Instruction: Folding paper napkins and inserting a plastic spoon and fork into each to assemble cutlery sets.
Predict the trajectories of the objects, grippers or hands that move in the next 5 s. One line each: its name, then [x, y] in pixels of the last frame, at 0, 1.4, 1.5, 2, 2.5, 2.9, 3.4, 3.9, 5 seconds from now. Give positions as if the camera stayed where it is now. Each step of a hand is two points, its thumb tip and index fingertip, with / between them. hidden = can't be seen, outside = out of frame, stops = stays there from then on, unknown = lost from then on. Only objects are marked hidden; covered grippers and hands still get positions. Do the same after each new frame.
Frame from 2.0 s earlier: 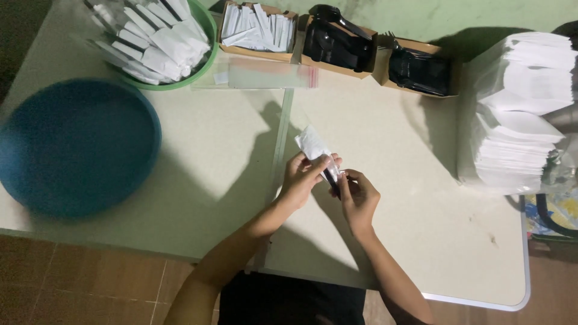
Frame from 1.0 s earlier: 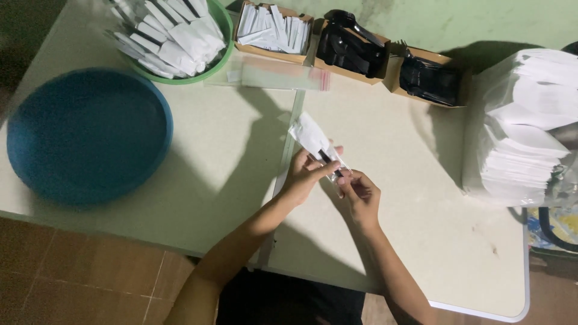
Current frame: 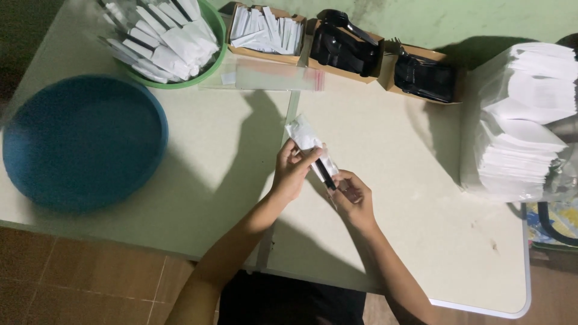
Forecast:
clear sleeve with napkin-wrapped black cutlery: [313, 153] [277, 130] [279, 130] [298, 143] [309, 149] [316, 151] [315, 152] [321, 158] [328, 157]
white paper-wrapped toothpick: hidden [284, 27] [286, 19] [347, 174] [342, 168] [340, 163] [333, 163] [336, 166] hidden
left hand: [321, 151]/[312, 138] [282, 127]/[276, 120] [282, 126]/[277, 121] [300, 134]/[292, 125] [318, 148]/[311, 135] [326, 159]/[319, 145] [331, 163]/[324, 151] [336, 168]/[331, 157] [338, 173]/[330, 158]
right hand: [328, 189]/[332, 178] [285, 32]/[285, 34] [293, 31]/[294, 33] [362, 182]/[359, 182] [348, 173]/[354, 176] [350, 171]/[365, 171] [344, 175]/[357, 171] [342, 175]/[343, 175] [346, 181]/[345, 178]

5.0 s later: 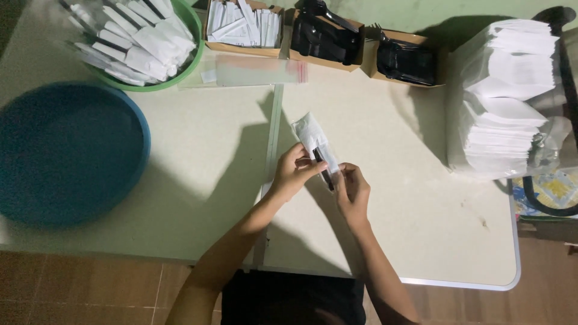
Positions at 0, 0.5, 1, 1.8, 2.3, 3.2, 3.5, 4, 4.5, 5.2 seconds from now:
clear sleeve with napkin-wrapped black cutlery: [317, 149] [316, 152] [314, 146] [317, 136] [318, 135] [303, 129] [172, 16] [134, 22] hidden hidden
left hand: [329, 165]/[319, 149] [327, 167]/[314, 151] [317, 161]/[299, 134] [318, 172]/[320, 156] [321, 162]/[322, 159] [299, 130]/[296, 123] outside outside [258, 103]/[255, 100] [302, 163]/[302, 162]
right hand: [337, 172]/[336, 169] [333, 181]/[328, 172] [325, 166]/[333, 152] [320, 179]/[321, 161] [329, 170]/[333, 159] [356, 167]/[356, 148] [354, 167]/[356, 153] [354, 160]/[353, 148] [407, 144]/[408, 143] [488, 113]/[483, 109]

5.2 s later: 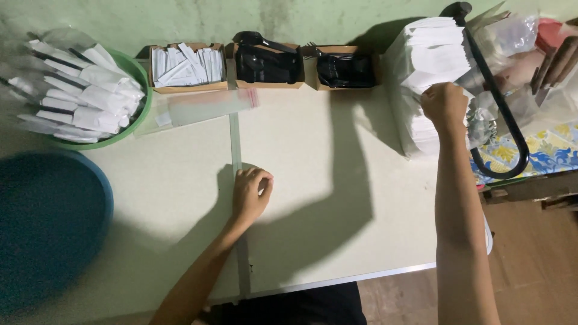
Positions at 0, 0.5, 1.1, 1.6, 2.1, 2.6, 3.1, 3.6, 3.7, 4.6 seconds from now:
white paper napkin: [428, 83] [435, 91] [467, 76] [329, 152] [320, 155] [284, 178] [286, 183] [287, 162] [287, 165] [291, 176]
left hand: [271, 181]/[271, 181] [271, 181]/[272, 181] [272, 178]/[272, 181] [328, 186]/[298, 134] [304, 185]/[304, 177] [284, 176]/[285, 170] [288, 177]/[281, 166] [262, 166]/[248, 159] [263, 167]/[262, 162] [266, 154]/[260, 156]
right hand: [428, 100]/[423, 97] [423, 101]/[428, 95] [500, 55]/[493, 49] [346, 132]/[335, 127] [317, 108]/[312, 104] [283, 178]/[288, 169] [298, 168]/[298, 170] [311, 161]/[322, 147] [311, 160]/[321, 146] [309, 140]/[309, 141]

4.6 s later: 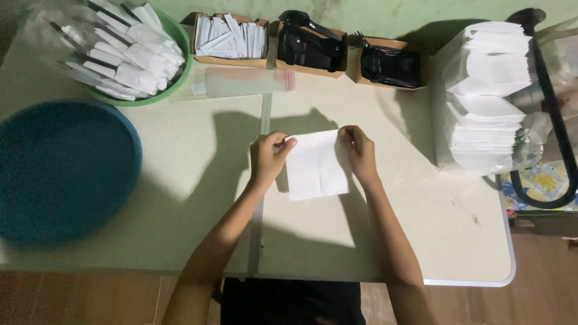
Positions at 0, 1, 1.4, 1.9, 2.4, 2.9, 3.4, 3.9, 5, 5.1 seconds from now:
white paper napkin: [317, 164] [313, 165] [316, 160] [317, 158] [314, 158] [316, 157] [315, 159] [317, 161] [321, 174] [321, 175]
left hand: [296, 139]/[290, 139] [305, 162]/[301, 137] [303, 181]/[305, 181] [299, 162]/[299, 159] [289, 150]/[283, 147] [291, 150]/[288, 149] [291, 149]/[288, 151] [307, 160]/[313, 160] [321, 199]/[326, 171] [321, 200]/[327, 173]
right hand: [342, 131]/[341, 133] [319, 156]/[321, 131] [331, 149]/[337, 128] [361, 151]/[345, 133] [335, 148]/[339, 151] [340, 147]/[344, 150] [340, 151]/[345, 151] [340, 151]/[338, 147] [333, 154]/[338, 132] [337, 157]/[339, 140]

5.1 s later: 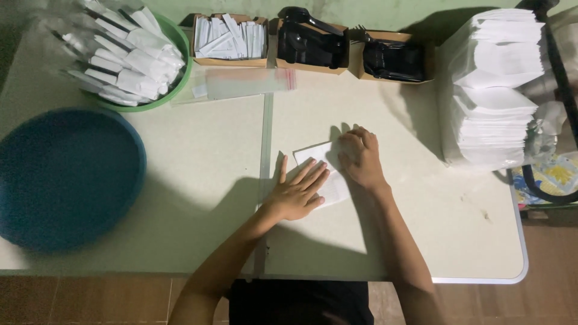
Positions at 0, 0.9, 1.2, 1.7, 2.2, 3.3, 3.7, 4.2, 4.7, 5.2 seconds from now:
white paper napkin: [324, 173] [324, 140] [324, 141] [321, 139] [320, 140] [320, 140] [320, 140] [320, 144] [315, 158] [315, 160]
left hand: [324, 199]/[330, 171] [300, 160]/[303, 162] [299, 167]/[300, 166] [298, 166]/[297, 165] [299, 162]/[297, 166] [307, 167]/[317, 169] [306, 167]/[316, 169] [283, 146]/[289, 140] [290, 157]/[284, 151] [294, 149]/[284, 130]
right hand: [340, 154]/[341, 137] [312, 168]/[311, 165] [318, 169]/[319, 166] [321, 170]/[323, 164] [317, 163]/[325, 159] [328, 162]/[347, 145] [347, 163]/[369, 142] [321, 174]/[315, 172] [317, 187]/[313, 189] [318, 190]/[312, 190]

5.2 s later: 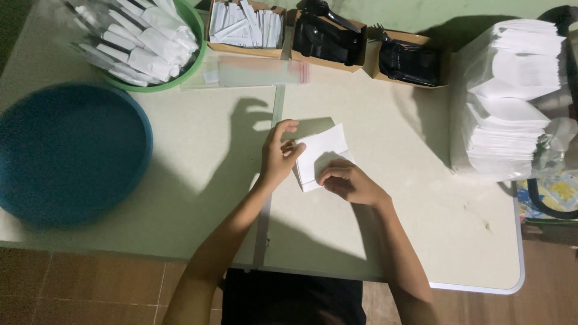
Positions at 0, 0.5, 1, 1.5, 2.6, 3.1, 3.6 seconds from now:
white paper napkin: [323, 157] [331, 180] [330, 180] [332, 184] [337, 180] stops
left hand: [303, 144]/[294, 124] [312, 157]/[315, 139] [310, 161]/[318, 146] [308, 162]/[318, 163] [314, 167]/[325, 161] [317, 169]/[332, 161] [313, 168]/[338, 157]
right hand: [324, 187]/[318, 187] [331, 161]/[329, 156] [331, 162]/[333, 160] [332, 164]/[331, 164] [352, 159]/[349, 155] [359, 154]/[354, 149] [341, 158]/[340, 154]

